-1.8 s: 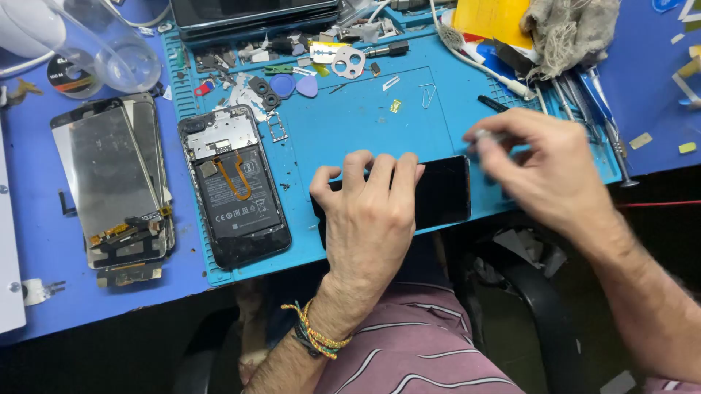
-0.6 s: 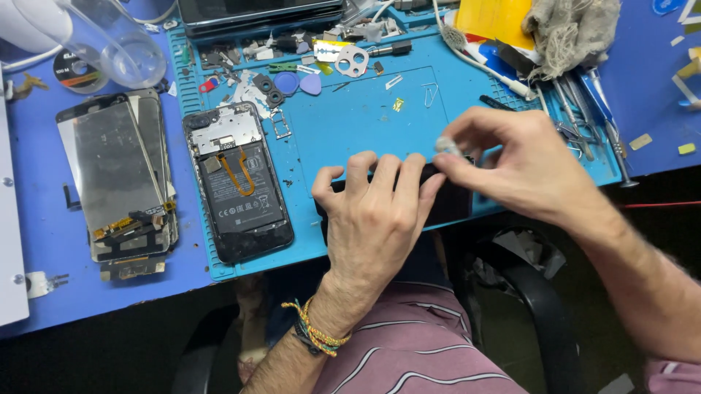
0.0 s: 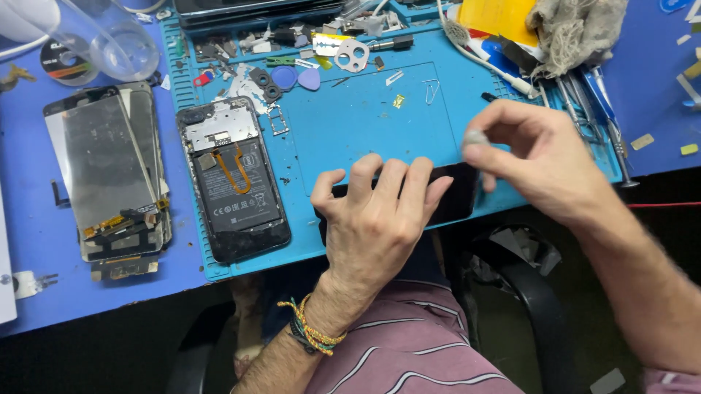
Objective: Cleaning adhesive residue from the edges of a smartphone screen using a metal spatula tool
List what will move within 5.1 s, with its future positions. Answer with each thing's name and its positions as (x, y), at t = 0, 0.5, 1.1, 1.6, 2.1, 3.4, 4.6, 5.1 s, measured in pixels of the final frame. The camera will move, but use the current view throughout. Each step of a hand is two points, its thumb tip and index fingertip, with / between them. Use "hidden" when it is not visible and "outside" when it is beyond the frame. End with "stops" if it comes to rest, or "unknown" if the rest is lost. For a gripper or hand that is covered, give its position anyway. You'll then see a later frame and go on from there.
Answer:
black smartphone screen: (396, 202) (401, 203) (420, 184) (412, 171) (397, 174) (394, 190) stops
small grey cotton wad: (474, 139) (475, 150) (511, 155) (505, 134) (521, 161) stops
metal spatula tool: hidden hidden hidden hidden hidden hidden (573, 120) (563, 137)
left hand: (449, 173)/(419, 175) (442, 177)/(430, 167) (468, 172)/(447, 173) (474, 153)/(433, 156) (458, 173)/(419, 151) (483, 173)/(420, 173) (471, 162)/(422, 174) (478, 160)/(414, 185)
right hand: (460, 152)/(471, 148) (472, 163)/(456, 144) (515, 162)/(499, 144) (555, 147)/(536, 139) (567, 132)/(575, 125) (597, 109)/(612, 113) (552, 125)/(564, 114) (554, 136)/(522, 145)

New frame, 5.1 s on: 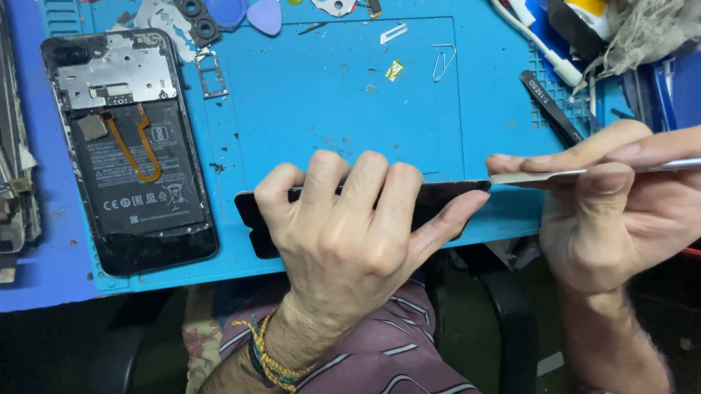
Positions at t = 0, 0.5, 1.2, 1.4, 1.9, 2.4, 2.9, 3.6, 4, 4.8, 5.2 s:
metal spatula tool: (619, 170) (612, 168) (601, 169) (601, 171) (598, 169) (635, 151) (503, 180) (491, 144) (499, 142) (586, 126) hidden
left hand: (491, 191)/(390, 211) (489, 193)/(395, 206) (480, 190)/(411, 199) (481, 190)/(411, 201) (483, 189)/(413, 199) (484, 192)/(412, 203) (475, 195)/(409, 192) (474, 195)/(408, 202) (471, 198)/(408, 203) (474, 203)/(408, 204) (473, 205)/(408, 205)
right hand: (610, 169)/(552, 165) (592, 165)/(531, 166) (581, 167)/(525, 166) (582, 170)/(534, 169) (584, 170)/(527, 167) (641, 137)/(593, 139) (495, 168)/(470, 164) (482, 167)/(477, 177) (484, 167)/(483, 178) (564, 149)/(557, 159) unknown

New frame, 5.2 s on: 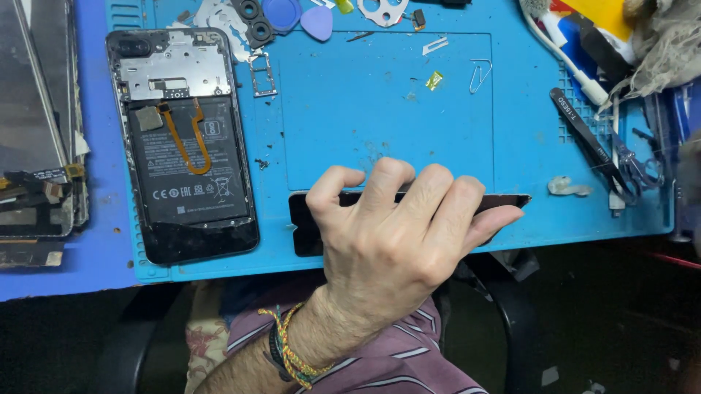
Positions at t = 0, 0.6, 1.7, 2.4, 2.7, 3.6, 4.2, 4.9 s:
metal spatula tool: hidden hidden (578, 165) (575, 169) (582, 166) (632, 169) (623, 139) (660, 183)
left hand: (523, 205)/(453, 204) (528, 208)/(462, 198) (517, 208)/(452, 200) (522, 205)/(455, 197) (528, 206)/(458, 196) stops

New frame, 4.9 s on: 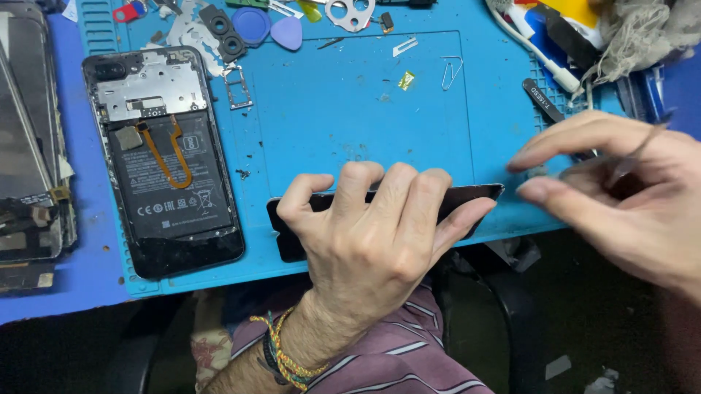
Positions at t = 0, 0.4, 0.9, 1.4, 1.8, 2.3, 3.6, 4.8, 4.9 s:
metal spatula tool: (624, 166) (537, 225) (637, 177) (576, 185) (536, 222) (580, 215) (547, 161) (484, 176) (484, 178)
left hand: (495, 201)/(431, 189) (479, 189)/(436, 187) (485, 188)/(435, 190) (476, 188)/(430, 185) (478, 189)/(429, 187) (489, 189)/(430, 187) (473, 194)/(429, 193) (463, 189)/(427, 146) (440, 184)/(437, 145)
right hand: (524, 182)/(519, 165) (503, 187)/(505, 169) (602, 122)/(608, 165) (499, 175)/(498, 172) (516, 166)/(515, 166) (548, 161)/(556, 183) (489, 171)/(499, 186) (437, 191)/(447, 188) (446, 187)/(452, 192)

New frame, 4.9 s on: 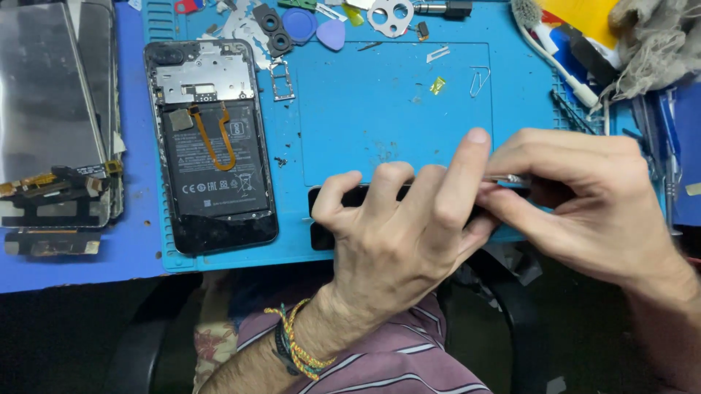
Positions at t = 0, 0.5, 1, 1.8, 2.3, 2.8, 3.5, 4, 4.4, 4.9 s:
black smartphone screen: (424, 218) (416, 222) (407, 219) stops
metal spatula tool: (513, 178) (548, 175) (503, 174) (506, 174) (521, 171) (593, 137) (538, 162) (511, 164) (487, 162) (492, 161)
left hand: (472, 181)/(476, 143) (475, 212)/(400, 211) (466, 212)/(403, 203) (467, 213)/(402, 201) (468, 217)/(403, 200) (465, 217)/(400, 204) (463, 218)/(401, 204) (462, 217)/(401, 201) (460, 214)/(402, 193) (469, 212)/(404, 198)
right hand: (477, 184)/(481, 190) (503, 188)/(498, 192) (457, 192)/(462, 197) (466, 181)/(476, 178) (479, 174)/(482, 184) (553, 155)/(550, 141) (489, 185)/(500, 194) (463, 184)/(473, 193) (450, 180)/(456, 188) (452, 185)/(462, 193)

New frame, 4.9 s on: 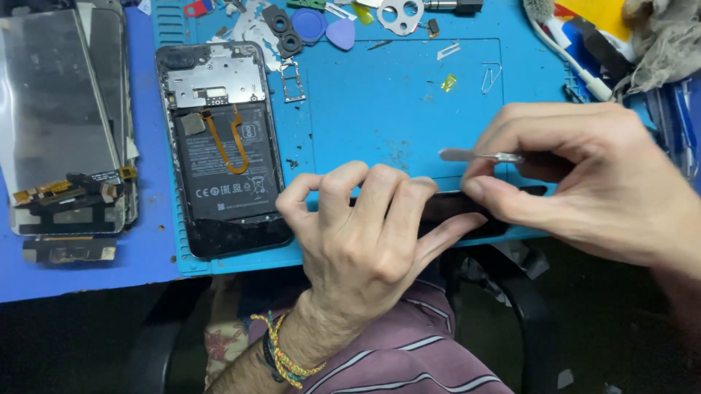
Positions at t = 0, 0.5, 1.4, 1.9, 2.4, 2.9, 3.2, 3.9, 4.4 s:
black smartphone screen: (424, 218) (423, 219) (416, 217) (417, 213) (416, 215) stops
metal spatula tool: (508, 159) (525, 156) (593, 180) (505, 198) (491, 200) (500, 198) (502, 197) (493, 197) (486, 198)
left hand: (487, 211)/(420, 198) (483, 210)/(416, 199) (474, 196)/(425, 195) (466, 194)/(425, 195) (462, 194)/(424, 196) (464, 195)/(423, 195) (461, 194)/(422, 195) stops
right hand: (468, 184)/(477, 191) (471, 180)/(483, 184) (568, 171)/(561, 173) (547, 213)/(524, 196) (553, 251)/(517, 202) (557, 237)/(509, 198) (560, 236)/(515, 197) (547, 238)/(501, 198) (544, 232)/(496, 196)

